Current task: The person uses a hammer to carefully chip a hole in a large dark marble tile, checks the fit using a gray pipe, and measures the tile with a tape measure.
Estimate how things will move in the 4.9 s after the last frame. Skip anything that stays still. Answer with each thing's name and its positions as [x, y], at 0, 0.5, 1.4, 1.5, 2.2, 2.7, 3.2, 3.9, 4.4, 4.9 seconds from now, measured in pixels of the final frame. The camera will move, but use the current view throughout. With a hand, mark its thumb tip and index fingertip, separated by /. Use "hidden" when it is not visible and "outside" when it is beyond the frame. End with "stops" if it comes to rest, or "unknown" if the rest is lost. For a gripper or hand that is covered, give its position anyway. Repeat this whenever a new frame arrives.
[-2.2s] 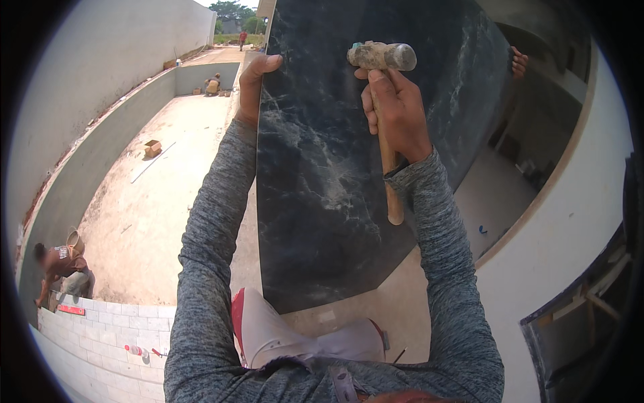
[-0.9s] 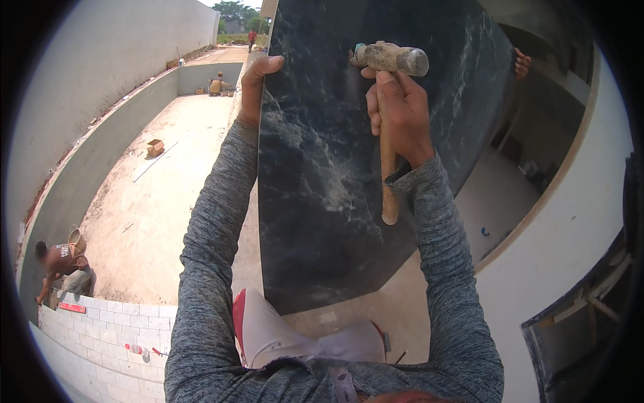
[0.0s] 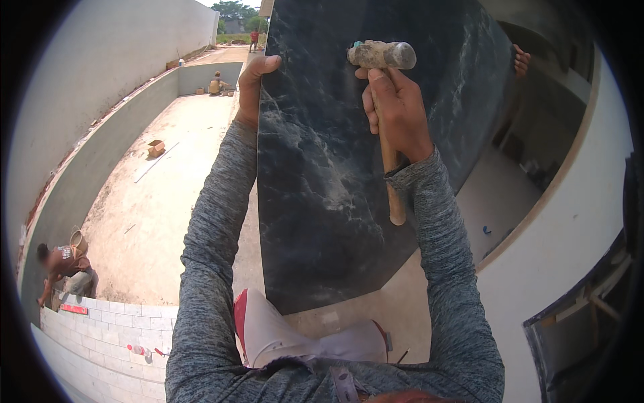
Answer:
wooden-handled hammer: [381, 60] [384, 59] [382, 56] [387, 58] [404, 62] [395, 63] [386, 65] [383, 56] [387, 62] [421, 52]
left hand: [273, 54]/[304, 50] [270, 56]/[304, 50] [272, 52]/[307, 48] [270, 53]/[305, 48] [270, 55]/[302, 47] [267, 54]/[299, 48] [271, 54]/[302, 50] [271, 55]/[301, 49] [271, 53]/[303, 49] [258, 46]/[295, 38]
right hand: [378, 73]/[360, 79] [377, 71]/[359, 77] [376, 68]/[358, 74] [379, 69]/[359, 73] [398, 71]/[374, 74] [392, 73]/[366, 74] [380, 77]/[362, 83] [382, 69]/[364, 74] [378, 73]/[363, 80] [414, 61]/[389, 62]

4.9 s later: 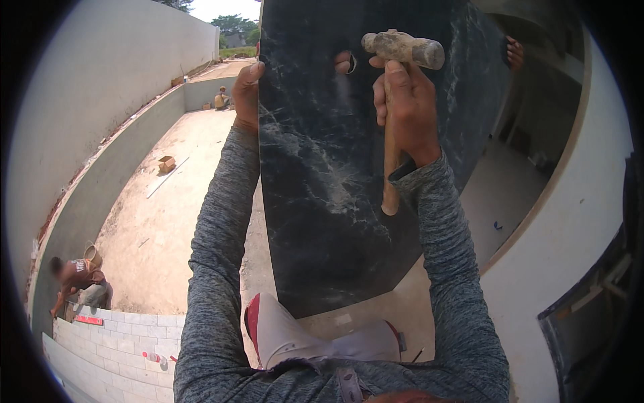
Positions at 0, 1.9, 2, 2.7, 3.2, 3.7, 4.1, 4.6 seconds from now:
wooden-handled hammer: [401, 53] [373, 65] [368, 64] [371, 66] [364, 64] [379, 63] [371, 61] [373, 63]
right hand: [394, 64]/[373, 66] [362, 75]/[350, 80] [360, 76]/[349, 81] [366, 77]/[352, 82] [359, 79]/[347, 85] [372, 73]/[357, 78] [359, 73]/[346, 76] [362, 77]/[349, 75]

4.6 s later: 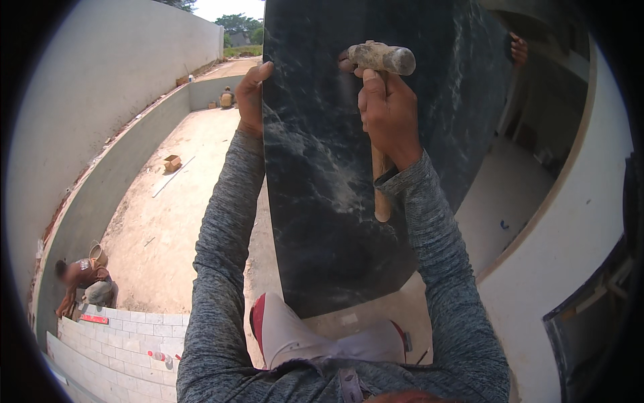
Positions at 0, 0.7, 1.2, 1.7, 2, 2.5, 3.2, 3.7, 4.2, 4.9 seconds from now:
wooden-handled hammer: [379, 61] [395, 70] [454, 259] [415, 370] [413, 377] hidden hidden hidden hidden hidden
tape measure: hidden hidden hidden hidden hidden [234, 341] [351, 260] [354, 236] [372, 186] [395, 130]
left hand: [263, 62]/[288, 56] [259, 65]/[291, 58] [236, 210]/[250, 207] [256, 363]/[252, 364] [273, 371]/[266, 370] [240, 339]/[232, 337] [343, 269]/[336, 246] [342, 230]/[337, 221] [355, 199]/[349, 180] [308, 106]/[300, 110]
right hand: [368, 75]/[354, 74] [385, 81]/[369, 84] [450, 259]/[445, 258] [413, 369]/[418, 371] [415, 365]/[421, 371] [399, 318]/[402, 317] [352, 253]/[341, 242] [342, 248]/[353, 209] [364, 210]/[367, 165] [382, 136]/[386, 114]

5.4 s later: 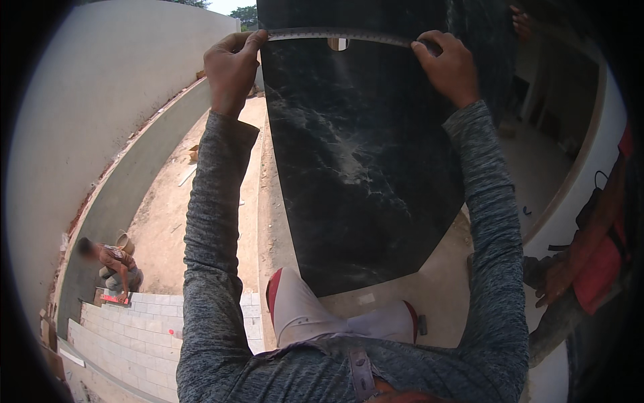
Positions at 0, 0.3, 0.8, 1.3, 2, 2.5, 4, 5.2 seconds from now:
tape measure: [430, 47] [428, 47] [427, 47] [426, 49] [449, 187] [390, 375] hidden hidden
gray T-shaped pipe fitting: [423, 324] [423, 324] [423, 324] [423, 324] [423, 324] [423, 324] [384, 52] [348, 41]
left hand: [264, 32]/[260, 38] [266, 34]/[259, 39] [266, 39]/[258, 43] [265, 42]/[258, 45] [205, 43]/[249, 41] [239, 23]/[241, 26] [274, 40]/[295, 38] [278, 41]/[295, 39]
right hand: [418, 45]/[423, 40] [416, 46]/[421, 40] [415, 45]/[420, 39] [412, 45]/[416, 39] [447, 176]/[446, 177] [395, 368]/[398, 375] [388, 61]/[400, 40] [350, 44]/[363, 37]

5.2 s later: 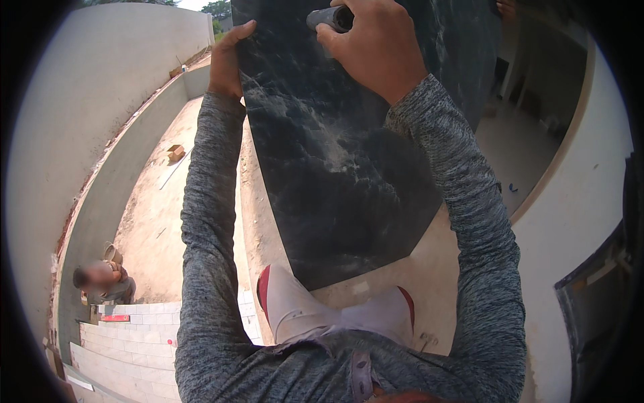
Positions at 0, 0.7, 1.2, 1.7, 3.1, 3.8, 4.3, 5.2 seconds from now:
wooden-handled hammer: [439, 343] [439, 343] [439, 343] [434, 334] [342, 33] [349, 30] [341, 29] [348, 31]
gray T-shaped pipe fitting: [329, 19] [352, 20] [428, 299] [435, 313] stops
left hand: [249, 26]/[268, 23] [251, 25]/[271, 20] [229, 24]/[249, 18] [212, 27]/[228, 21] [255, 29]/[271, 28] stops
right hand: [331, 22]/[345, 15] [348, 22]/[363, 9] [428, 303]/[424, 310] [422, 353]/[428, 354] [333, 54]/[349, 49] stops

